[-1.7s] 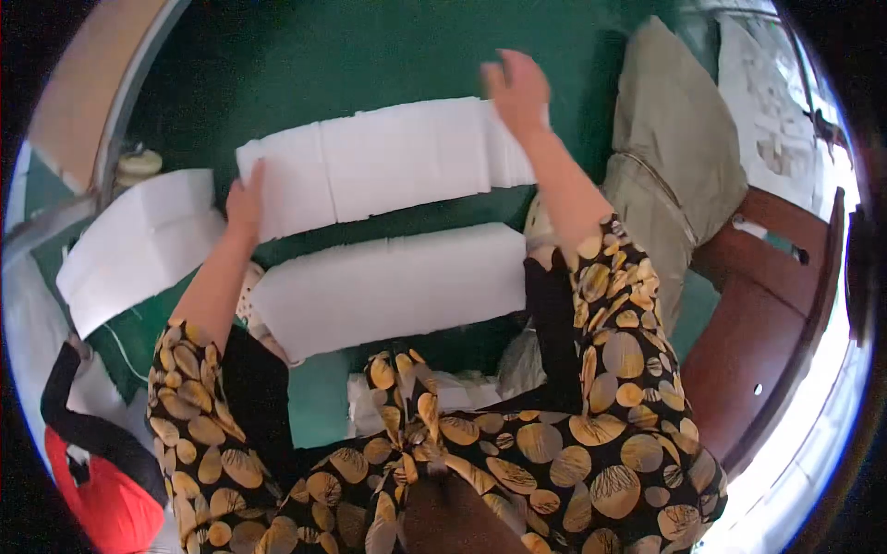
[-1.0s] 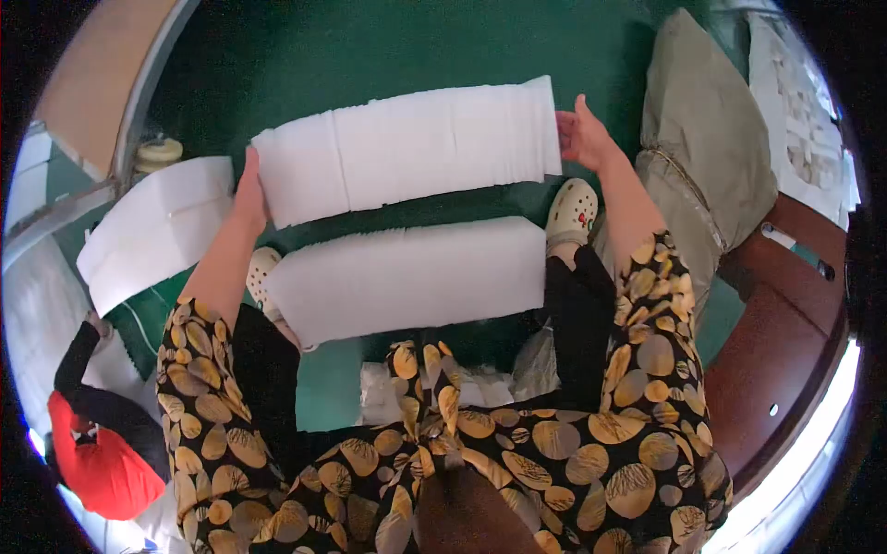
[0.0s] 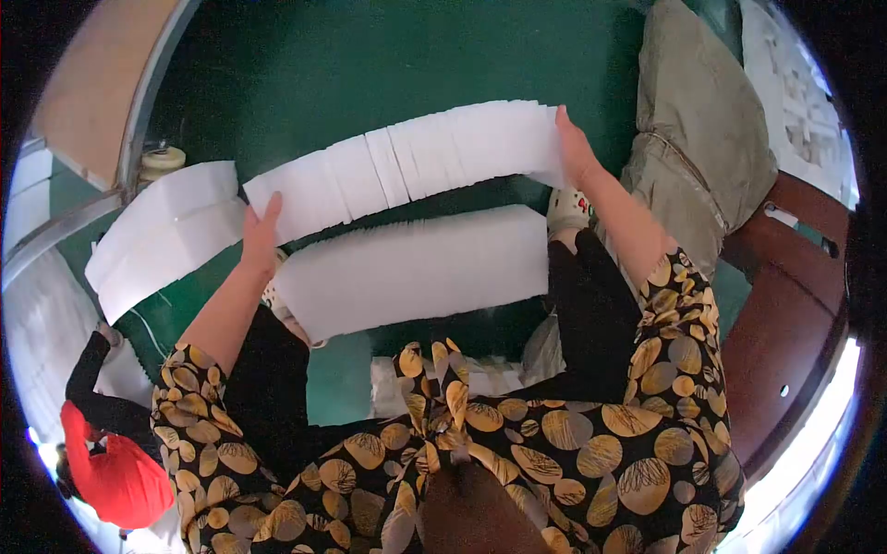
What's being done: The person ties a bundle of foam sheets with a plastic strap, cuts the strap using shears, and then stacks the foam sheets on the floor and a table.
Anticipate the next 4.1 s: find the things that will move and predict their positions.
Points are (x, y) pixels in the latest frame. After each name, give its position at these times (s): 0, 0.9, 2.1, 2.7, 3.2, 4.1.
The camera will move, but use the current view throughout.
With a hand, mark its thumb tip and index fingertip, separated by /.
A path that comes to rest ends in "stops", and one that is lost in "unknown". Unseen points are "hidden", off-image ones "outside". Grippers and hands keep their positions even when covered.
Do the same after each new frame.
left hand: (274, 192)/(271, 192) (275, 179)/(257, 184) (288, 182)/(280, 180) (302, 178)/(294, 175) (295, 161)/(280, 172) (289, 207)/(281, 194)
right hand: (558, 106)/(536, 119) (525, 112)/(531, 116) (523, 124)/(543, 107) (500, 133)/(515, 125) (501, 119)/(517, 116) (531, 151)/(526, 144)

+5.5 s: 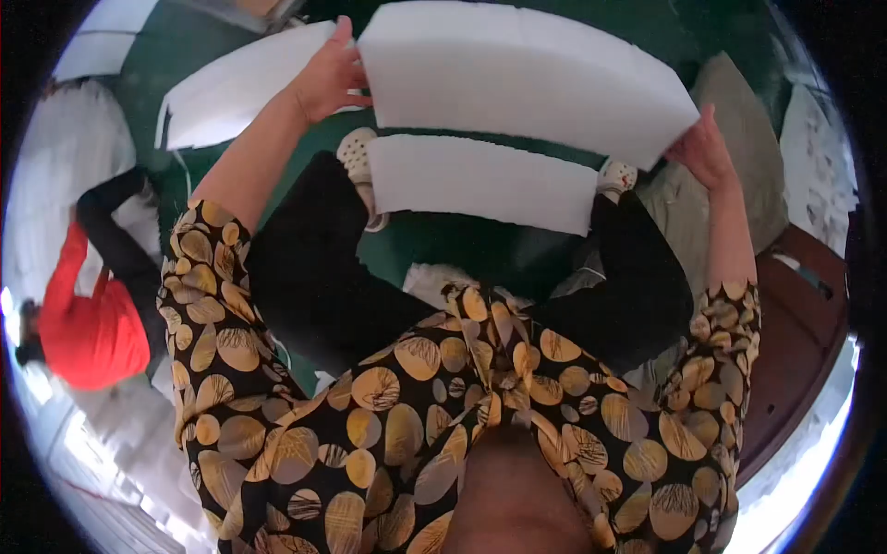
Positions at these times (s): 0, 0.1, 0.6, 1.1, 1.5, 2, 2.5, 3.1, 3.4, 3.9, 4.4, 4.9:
long stack of white foam sheets: (524, 76) (527, 115) (485, 122) (458, 99) (464, 80) (479, 1) (514, 21) (487, 29) stops
long stack of white foam sheets: (482, 180) (482, 180) (482, 180) (482, 180) (482, 180) (482, 180) (482, 180) (482, 180) (484, 138) (481, 133) (475, 122) (470, 105)
left hand: (345, 29)/(390, 61) (353, 60)/(389, 91) (384, 82)/(394, 106) (339, 75)/(351, 95) (332, 48)/(345, 67) outside/(351, 6) outside/(356, 21) (352, 74)/(348, 93) (343, 104)/(341, 121) (337, 113)/(341, 122) (334, 101)/(341, 117) (387, 24)/(380, 30)
right hand: (710, 113)/(670, 112) (702, 132)/(665, 134) (575, 119)/(572, 138) (539, 90)/(547, 104) (553, 76)/(552, 93) (589, 13)/(585, 31) (594, 43)/(601, 54) (586, 98)/(605, 100) (591, 89)/(613, 99) (613, 114)/(613, 136) (621, 101)/(613, 115) (603, 87)/(606, 87)

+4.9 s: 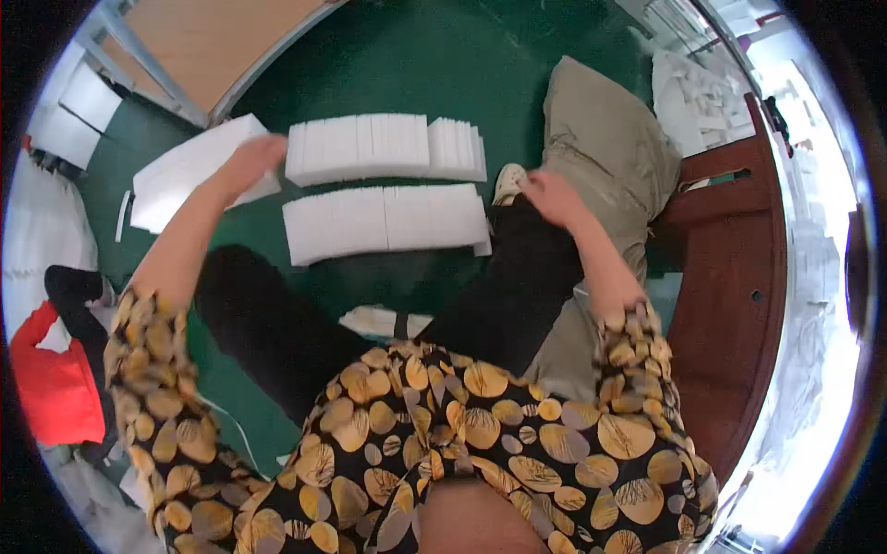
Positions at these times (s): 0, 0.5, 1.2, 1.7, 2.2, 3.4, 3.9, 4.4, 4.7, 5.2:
left hand: (282, 149)/(284, 154) (177, 387)/(193, 352) (215, 359)/(239, 342) outside unknown
right hand: (523, 182)/(530, 181) (577, 303)/(566, 271) (605, 137)/(598, 129) (729, 112)/(706, 118) (733, 81)/(721, 78) (717, 11)/(717, 15) (716, 15)/(718, 18) (751, 5)/(751, 5) unknown

